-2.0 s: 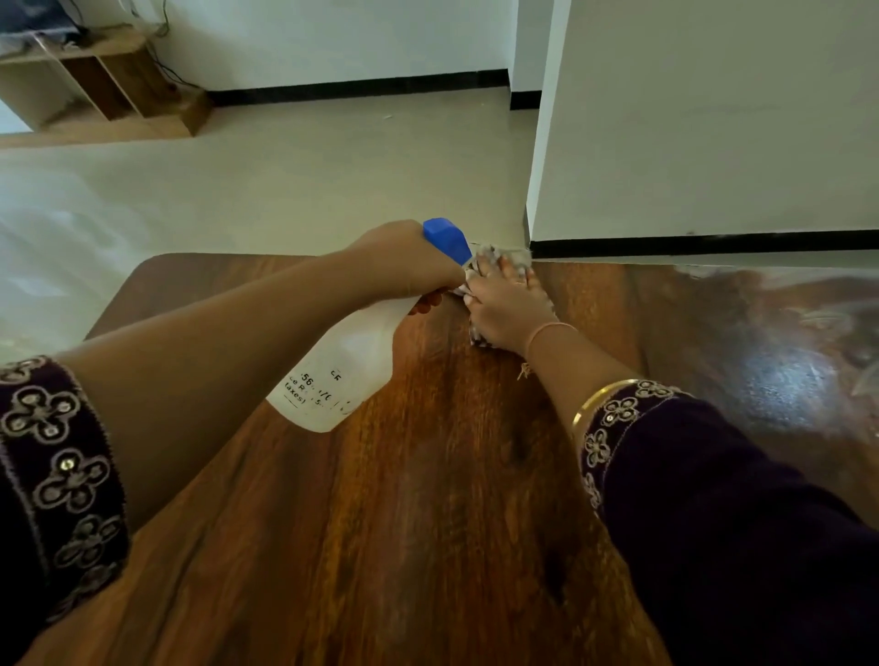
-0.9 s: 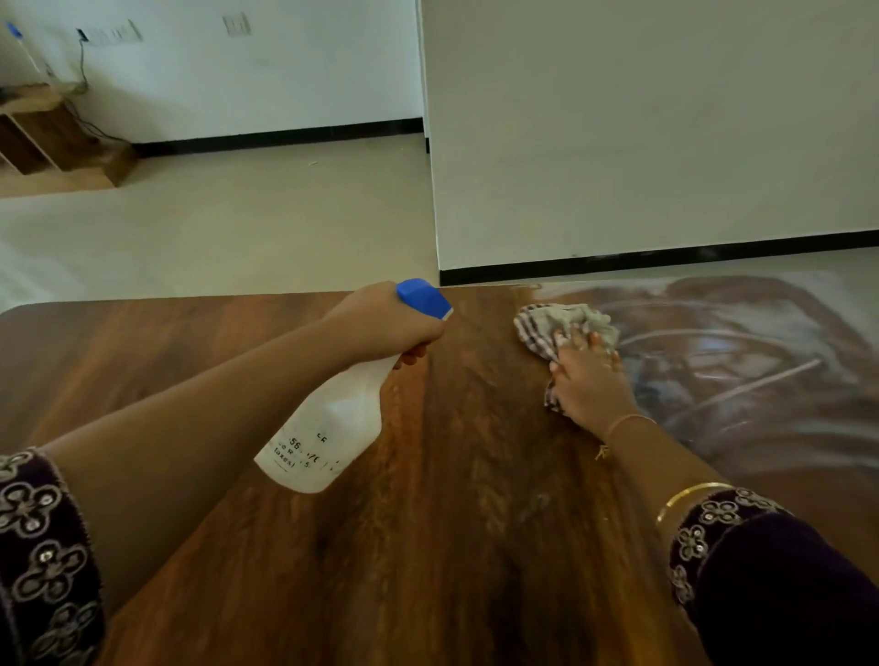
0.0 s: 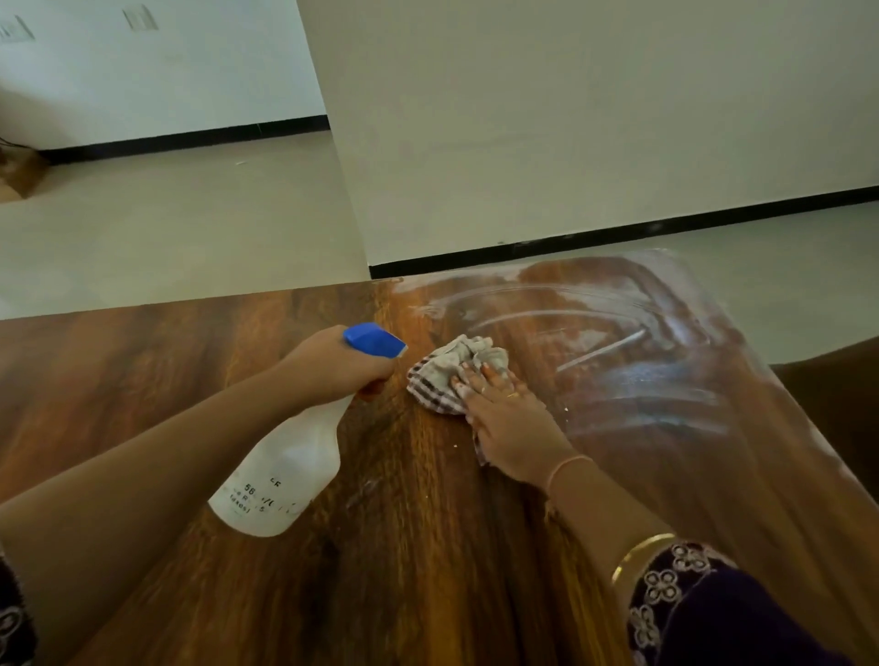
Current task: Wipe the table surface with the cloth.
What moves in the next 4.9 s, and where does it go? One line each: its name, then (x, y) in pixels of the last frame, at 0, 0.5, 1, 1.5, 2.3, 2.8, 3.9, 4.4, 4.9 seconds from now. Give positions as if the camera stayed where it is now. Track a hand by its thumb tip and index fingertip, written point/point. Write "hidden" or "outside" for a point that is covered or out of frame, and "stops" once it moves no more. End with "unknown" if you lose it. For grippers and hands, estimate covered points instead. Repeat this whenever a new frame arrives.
white spray bottle with blue nozzle: (299, 449) (269, 469) (223, 551) outside outside outside (498, 415) (490, 362) (492, 370)
checkered cloth: (461, 382) (444, 408) (473, 407) (336, 521) (465, 511) (594, 469) (649, 449) stops
left hand: (390, 366)/(378, 370) (361, 382)/(356, 384) (320, 428)/(321, 428) (256, 521)/(255, 505) (262, 581)/(265, 572) (407, 549)/(388, 556) (585, 347)/(561, 351) (582, 341)/(563, 331) unknown
right hand: (474, 409)/(455, 369) (439, 451)/(429, 391) (464, 450)/(461, 397) (333, 580)/(304, 535) (463, 561)/(452, 498) (593, 528)/(576, 460) (638, 497)/(628, 436) stops

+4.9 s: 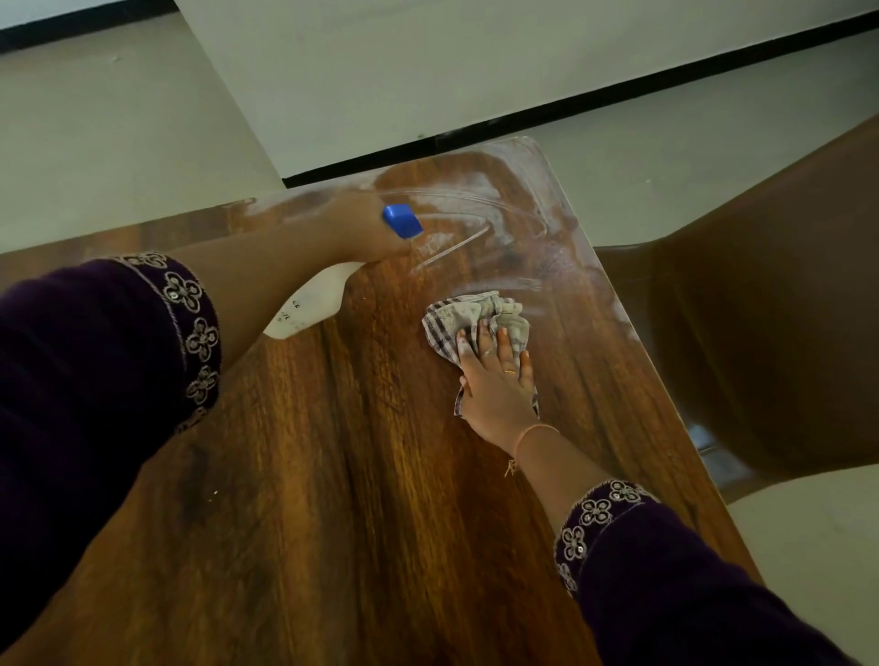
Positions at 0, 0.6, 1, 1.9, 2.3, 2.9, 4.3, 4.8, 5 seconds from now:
white spray bottle with blue nozzle: (317, 285) (319, 294) (303, 303) (214, 294) (166, 309) (125, 322) outside outside outside
checkered cloth: (478, 335) (479, 335) (484, 323) (373, 259) (466, 223) (269, 324) (202, 470) (349, 306) (328, 299)
right hand: (468, 378)/(462, 326) (466, 377)/(463, 324) (479, 357)/(479, 308) (385, 293)/(372, 264) (450, 251)/(457, 224) (278, 353)/(255, 325) (148, 523)/(153, 467) (309, 330)/(310, 294) (284, 315)/(297, 280)

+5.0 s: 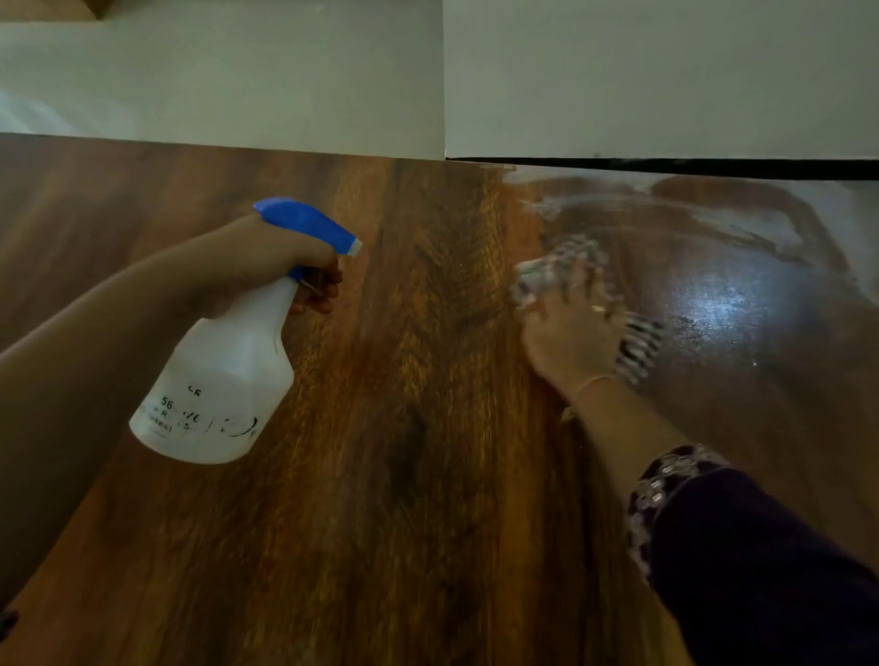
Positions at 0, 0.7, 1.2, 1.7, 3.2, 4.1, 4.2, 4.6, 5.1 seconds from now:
white spray bottle with blue nozzle: (239, 352) (369, 189) (404, 147) (419, 159) (366, 162) (473, 176) (481, 175) (492, 188) (501, 219)
checkered cloth: (582, 299) (504, 288) (554, 276) (552, 276) (648, 192) (729, 203) (775, 209) (645, 205) (758, 248)
left hand: (334, 267)/(333, 278) (465, 149)/(460, 144) (525, 137)/(500, 140) (522, 144)/(499, 147) (469, 122)/(459, 131) (577, 154)/(565, 161) (585, 154)/(574, 161) (596, 169)/(586, 174) (607, 196)/(596, 202)
right hand: (529, 301)/(546, 266) (467, 306)/(460, 263) (513, 288)/(509, 248) (509, 285)/(507, 243) (609, 177)/(632, 153) (688, 191)/(708, 161) (731, 197)/(757, 172) (606, 206)/(614, 171) (708, 242)/(726, 211)

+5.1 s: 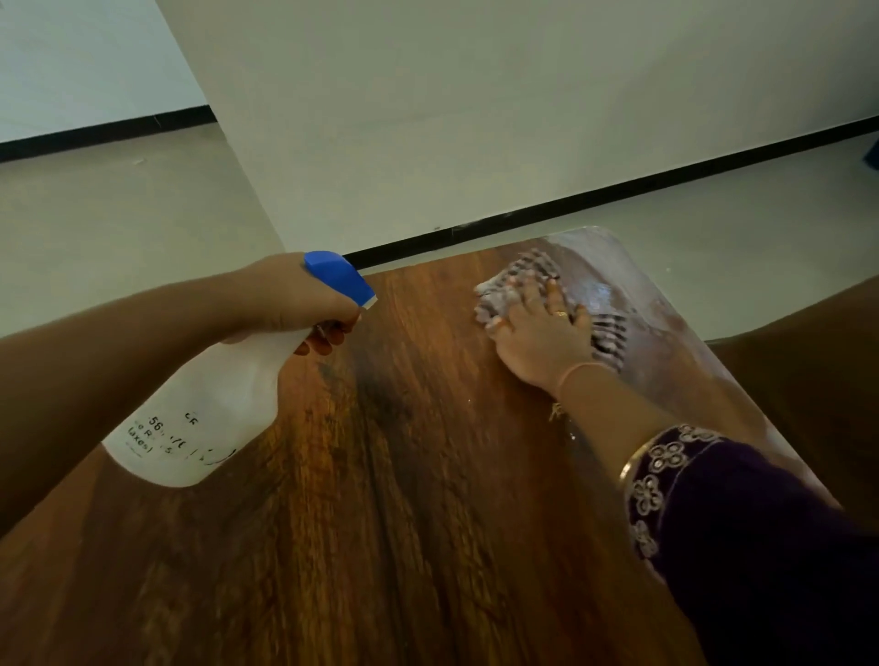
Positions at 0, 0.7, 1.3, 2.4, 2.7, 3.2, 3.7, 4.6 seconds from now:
white spray bottle with blue nozzle: (228, 384) (259, 442) (200, 463) (380, 400) (463, 292) (491, 258) (512, 248) (529, 271)
checkered cloth: (544, 308) (646, 393) (438, 552) (646, 467) (644, 447) stops
left hand: (354, 317)/(347, 325) (398, 360)/(391, 367) (347, 359)/(342, 365) (495, 324)/(486, 316) (576, 243)/(552, 249) (588, 243)/(572, 243) (609, 225)/(581, 224) (626, 260)/(604, 256)
right hand: (497, 316)/(506, 279) (594, 398)/(602, 350) (362, 628)/(360, 550) (600, 495)/(592, 436) (600, 481)/(591, 431) stops

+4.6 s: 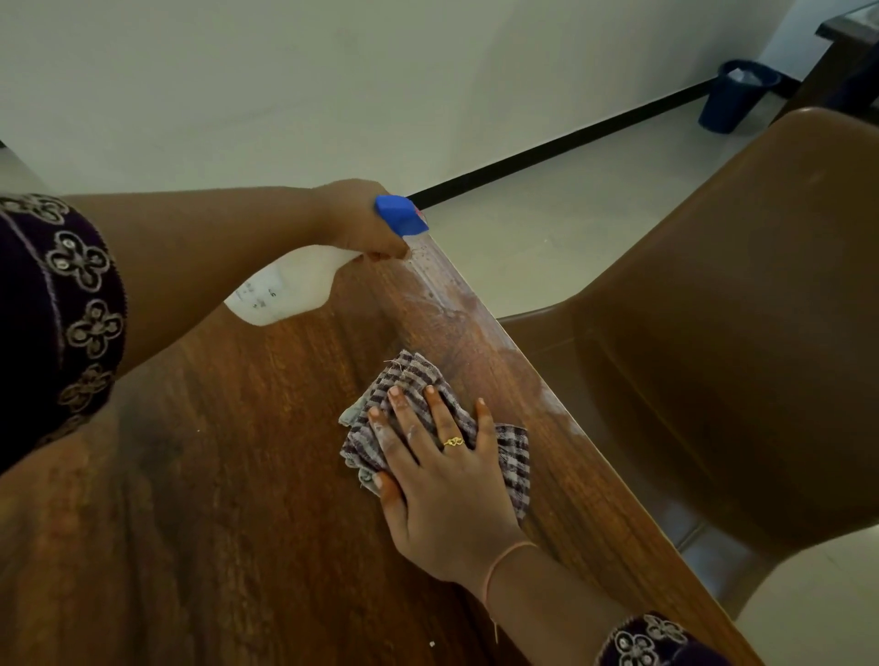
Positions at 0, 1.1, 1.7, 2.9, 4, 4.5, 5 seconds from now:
white spray bottle with blue nozzle: (305, 272) (132, 326) (139, 319) (242, 570) outside hidden hidden
checkered cloth: (427, 428) (386, 234) (406, 230) (596, 514) outside outside (461, 613)
left hand: (402, 247)/(383, 245) (233, 251)/(225, 257) (241, 245)/(240, 249) (365, 450)/(363, 444) outside outside outside
right hand: (382, 476)/(383, 421) (344, 250)/(363, 218) (371, 235)/(384, 207) (535, 548)/(552, 466) outside outside (382, 665)/(415, 559)

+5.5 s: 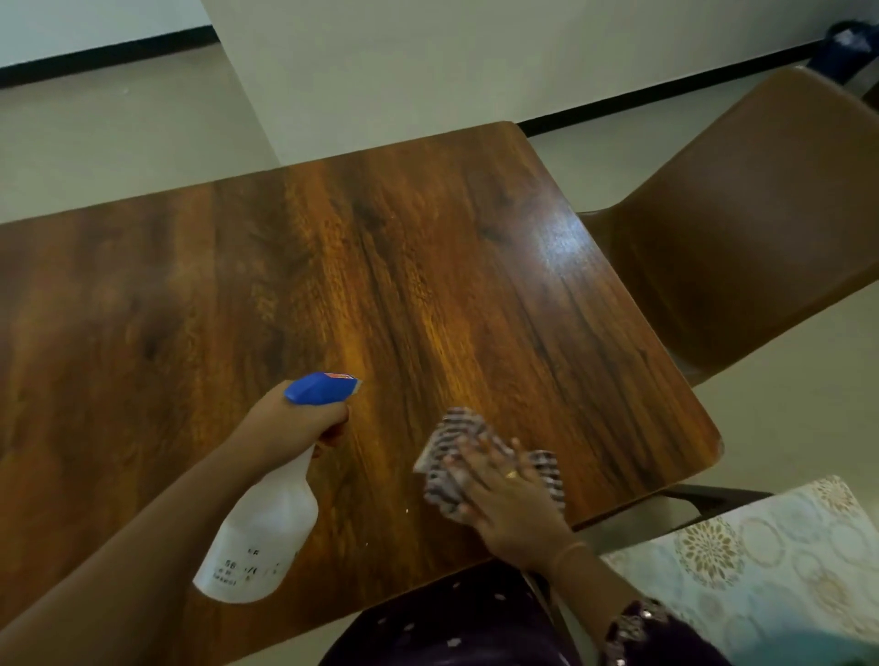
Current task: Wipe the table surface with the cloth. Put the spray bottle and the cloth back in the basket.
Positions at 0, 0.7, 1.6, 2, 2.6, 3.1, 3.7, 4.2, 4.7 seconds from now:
white spray bottle with blue nozzle: (273, 505) (160, 635) (304, 604) (372, 576) (468, 578) outside outside outside outside
checkered cloth: (479, 464) (351, 484) (484, 499) (644, 435) (696, 427) (606, 620) outside outside outside
left hand: (345, 406)/(336, 420) (242, 498)/(245, 507) (394, 507)/(380, 523) (458, 484)/(443, 493) (538, 472)/(526, 488) (504, 580)/(490, 582) outside outside outside
right hand: (463, 508)/(450, 462) (325, 519)/(309, 479) (451, 522)/(447, 475) (608, 444)/(617, 413) (674, 433)/(713, 426) (594, 554)/(590, 555) outside outside outside

